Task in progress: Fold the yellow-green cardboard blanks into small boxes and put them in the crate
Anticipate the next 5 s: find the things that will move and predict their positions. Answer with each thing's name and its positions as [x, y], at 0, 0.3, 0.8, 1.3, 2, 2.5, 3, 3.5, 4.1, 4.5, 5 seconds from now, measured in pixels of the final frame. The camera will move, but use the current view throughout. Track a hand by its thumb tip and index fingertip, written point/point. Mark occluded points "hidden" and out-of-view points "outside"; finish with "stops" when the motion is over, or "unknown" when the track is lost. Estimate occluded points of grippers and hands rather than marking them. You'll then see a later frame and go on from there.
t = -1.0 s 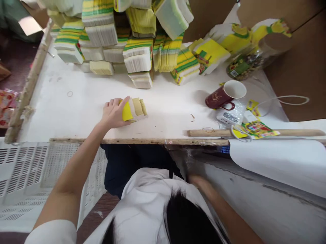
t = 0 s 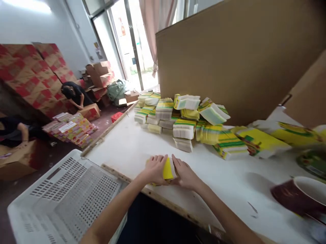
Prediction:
stack of yellow-green cardboard blanks: [167, 169] [161, 170] [158, 167] [157, 169] [156, 166] [159, 165] [160, 165] [160, 165] [158, 163] [158, 163] [160, 165]
left hand: [171, 186]/[168, 155] [158, 189]/[153, 157] [157, 181]/[145, 155] [153, 186]/[149, 158] [160, 178]/[152, 157] [160, 178]/[152, 156] [161, 177]/[152, 156] [161, 177]/[152, 156] [161, 174]/[150, 156] [160, 175]/[151, 156] [163, 175]/[154, 157]
right hand: [171, 180]/[169, 154] [171, 180]/[171, 155] [169, 175]/[166, 155] [166, 176]/[164, 156] [163, 177]/[159, 154] [176, 175]/[170, 169] [178, 174]/[172, 172] [175, 173]/[174, 176] [167, 170]/[167, 173] [163, 178]/[164, 176] [173, 178]/[172, 181]

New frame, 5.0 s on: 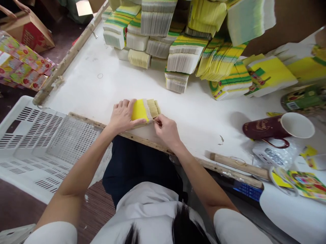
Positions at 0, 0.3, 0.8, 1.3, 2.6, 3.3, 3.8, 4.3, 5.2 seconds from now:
yellow-green cardboard blank: [145, 121] [139, 138] [139, 135] [139, 135] hidden hidden hidden hidden hidden
left hand: [145, 121]/[135, 101] [145, 120]/[136, 102] [145, 119]/[136, 102] [145, 120]/[133, 101] [143, 114]/[132, 101] [143, 114]/[132, 101] [141, 115]/[130, 102] [139, 113]/[130, 103] [141, 112]/[131, 101]
right hand: [156, 123]/[155, 125] [156, 141]/[156, 141] [160, 120]/[156, 122] [154, 116]/[154, 115] [158, 139]/[154, 140] [154, 115]/[154, 115] [146, 115]/[145, 121] [147, 116]/[144, 119] [156, 114]/[153, 113]

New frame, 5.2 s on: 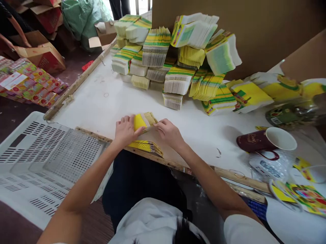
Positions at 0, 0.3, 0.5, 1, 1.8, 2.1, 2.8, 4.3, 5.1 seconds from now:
right hand: [157, 128]/[154, 127] [158, 128]/[154, 131] [157, 129]/[155, 131] [150, 126]/[150, 126] [155, 132]/[150, 133] [156, 137]/[150, 133] [152, 124]/[151, 124] [157, 124]/[151, 121] [147, 125]/[147, 128]

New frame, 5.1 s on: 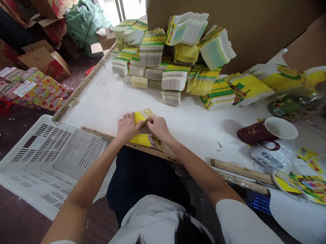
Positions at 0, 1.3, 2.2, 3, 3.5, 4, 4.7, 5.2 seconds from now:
right hand: [147, 122]/[147, 125] [155, 121]/[154, 123] [141, 126]/[143, 131] [155, 130]/[150, 128] [154, 121]/[152, 121] [149, 120]/[149, 125] [156, 128]/[151, 130] [155, 120]/[152, 120]

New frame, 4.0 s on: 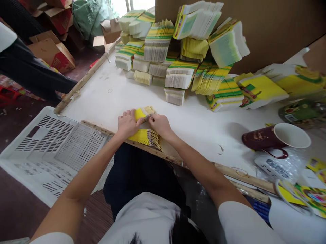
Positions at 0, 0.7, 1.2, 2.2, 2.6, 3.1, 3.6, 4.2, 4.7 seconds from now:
right hand: [149, 118]/[150, 122] [156, 126]/[151, 128] [156, 118]/[153, 117] [141, 122]/[143, 128] [154, 122]/[151, 122] [156, 118]/[152, 116] [152, 117]/[152, 116] [143, 121]/[146, 125] [154, 129]/[152, 130]

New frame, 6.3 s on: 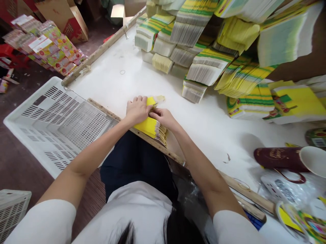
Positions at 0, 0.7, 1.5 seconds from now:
right hand: [149, 114]/[147, 114] [161, 125]/[158, 125] [163, 108]/[164, 108]

